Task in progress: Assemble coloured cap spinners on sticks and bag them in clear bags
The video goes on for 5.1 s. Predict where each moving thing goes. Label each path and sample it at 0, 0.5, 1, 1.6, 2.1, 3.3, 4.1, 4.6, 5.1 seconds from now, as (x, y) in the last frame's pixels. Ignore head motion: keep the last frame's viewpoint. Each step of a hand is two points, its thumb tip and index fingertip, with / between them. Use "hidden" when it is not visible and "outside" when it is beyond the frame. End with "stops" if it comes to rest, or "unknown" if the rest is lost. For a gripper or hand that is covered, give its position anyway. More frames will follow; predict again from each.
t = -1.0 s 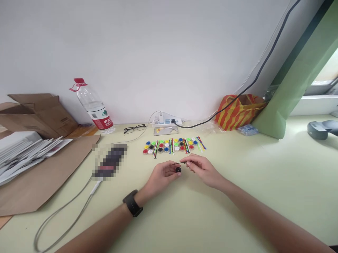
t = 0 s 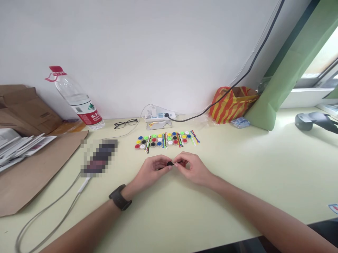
left hand: (173, 167)/(174, 164) (172, 169)/(172, 165) (171, 166)/(175, 165) (171, 164)/(172, 161) (171, 166)/(172, 163) (170, 165)/(170, 163) (168, 161)/(168, 161) (169, 163)/(170, 163) (170, 164)/(171, 165)
right hand: (177, 166)/(175, 167) (177, 167)/(176, 169) (179, 163)/(177, 164) (183, 155)/(187, 173) (174, 165)/(176, 166) (175, 167)/(176, 167) (179, 163)/(190, 181) (174, 168)/(177, 171) (176, 165)/(178, 168)

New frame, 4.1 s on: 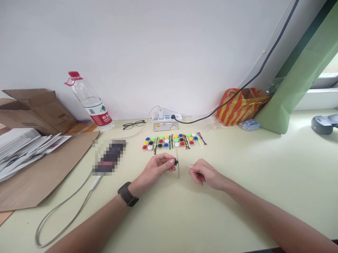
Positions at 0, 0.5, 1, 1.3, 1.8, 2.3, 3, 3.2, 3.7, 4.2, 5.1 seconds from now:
black round cap: (176, 162) (178, 165) (178, 166) (177, 165) (178, 166) (179, 168) hidden hidden hidden (219, 164) (219, 164)
black arrow stick: (178, 164) (180, 166) (180, 166) (179, 166) (180, 166) (182, 168) (210, 168) (222, 170) stops
left hand: (176, 162)/(176, 162) (177, 164)/(178, 164) (178, 165)/(179, 166) (177, 163)/(177, 166) (178, 164)/(178, 167) (179, 166)/(180, 169) (183, 170)/(184, 172) (182, 170)/(183, 172) (183, 171)/(184, 173) (183, 171)/(183, 173) (146, 146)/(136, 135)
right hand: (187, 165)/(198, 184) (182, 170)/(185, 173) (184, 167)/(186, 169) (189, 167)/(185, 166) (183, 171)/(184, 171) (185, 171)/(183, 167) (208, 165)/(214, 167) (215, 160)/(219, 161) (204, 150)/(203, 148) (204, 146)/(205, 145) (209, 144)/(207, 146)

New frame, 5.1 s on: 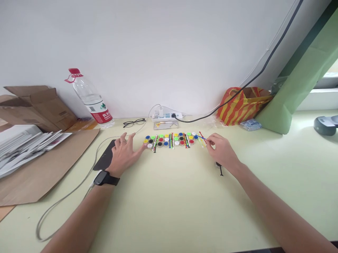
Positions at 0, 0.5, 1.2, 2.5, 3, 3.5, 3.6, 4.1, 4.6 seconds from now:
blue round cap: (196, 137) (196, 137) (196, 137) (178, 168) (177, 169) (175, 168) (175, 169) (177, 169) (176, 162)
blue arrow stick: (204, 139) (205, 139) (201, 157) (178, 174) (180, 167) (173, 169) (174, 170) (175, 172) (178, 164)
left hand: (145, 144)/(136, 133) (167, 166)/(162, 170) (173, 174)/(173, 163) (182, 173)/(182, 169) (182, 173)/(182, 170) (178, 172)/(176, 171) (177, 172)/(175, 172) (177, 169)/(174, 172) (176, 165)/(174, 162)
right hand: (208, 143)/(206, 145) (209, 143)/(207, 145) (209, 150)/(214, 154) (185, 165)/(185, 166) (186, 165)/(185, 168) (188, 172)/(184, 175) (187, 173)/(184, 177) (187, 167)/(182, 170) (188, 161)/(185, 140)

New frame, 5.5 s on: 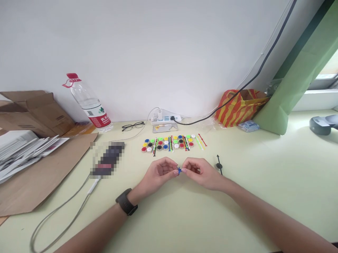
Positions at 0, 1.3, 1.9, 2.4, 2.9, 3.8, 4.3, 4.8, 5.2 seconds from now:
blue round cap: (179, 170) (179, 170) (178, 166) (178, 169) (176, 166) (181, 174) (202, 171) (215, 179) hidden
blue arrow stick: (180, 170) (180, 172) (180, 170) (180, 169) (179, 169) (183, 174) (198, 167) (218, 186) hidden
left hand: (180, 173)/(178, 168) (179, 172)/(180, 168) (177, 167)/(178, 166) (178, 170)/(179, 169) (177, 166)/(176, 164) (183, 179)/(180, 174) (182, 174)/(180, 177) stops
right hand: (182, 174)/(185, 175) (180, 177)/(185, 176) (187, 167)/(198, 179) (182, 175)/(184, 177) (188, 161)/(188, 175) (181, 175)/(186, 177) (203, 171)/(202, 170) (214, 163)/(210, 159) (213, 174)/(209, 166)

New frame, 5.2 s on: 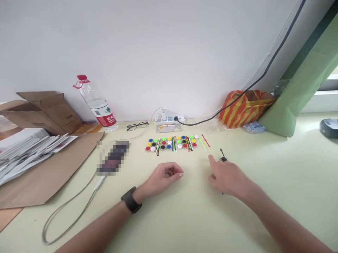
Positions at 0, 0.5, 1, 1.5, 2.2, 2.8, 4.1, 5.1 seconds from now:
right hand: (216, 175)/(212, 167) (228, 168)/(215, 160) (232, 163)/(221, 159) (213, 160)/(207, 158) (213, 155)/(212, 155) (215, 153)/(212, 154) (214, 152)/(207, 151) (216, 153)/(211, 155)

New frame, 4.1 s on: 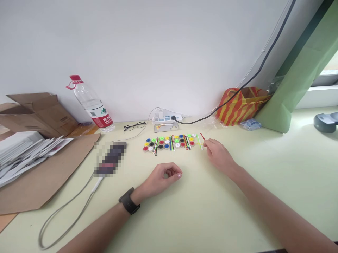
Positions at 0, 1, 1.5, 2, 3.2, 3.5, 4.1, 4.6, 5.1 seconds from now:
yellow round cap: (192, 139) (192, 139) (192, 139) (192, 139) (192, 139) (192, 139) (192, 139) (180, 170) (181, 170)
yellow arrow stick: (204, 143) (203, 143) hidden hidden (197, 145) (201, 145) (182, 161) (178, 165) (178, 168)
left hand: (182, 175)/(181, 178) (182, 175)/(181, 178) (182, 175)/(181, 178) (182, 175)/(181, 178) (182, 176)/(184, 172) (182, 177)/(183, 173) (180, 173)/(178, 163) (180, 179)/(180, 158) (179, 176)/(183, 169)
right hand: (211, 150)/(204, 150) (213, 150)/(209, 153) (204, 151)/(198, 149) (204, 149)/(202, 151) (203, 149)/(205, 154) (205, 146)/(203, 150) (188, 164)/(185, 162) (184, 168)/(183, 168) (184, 166)/(185, 166)

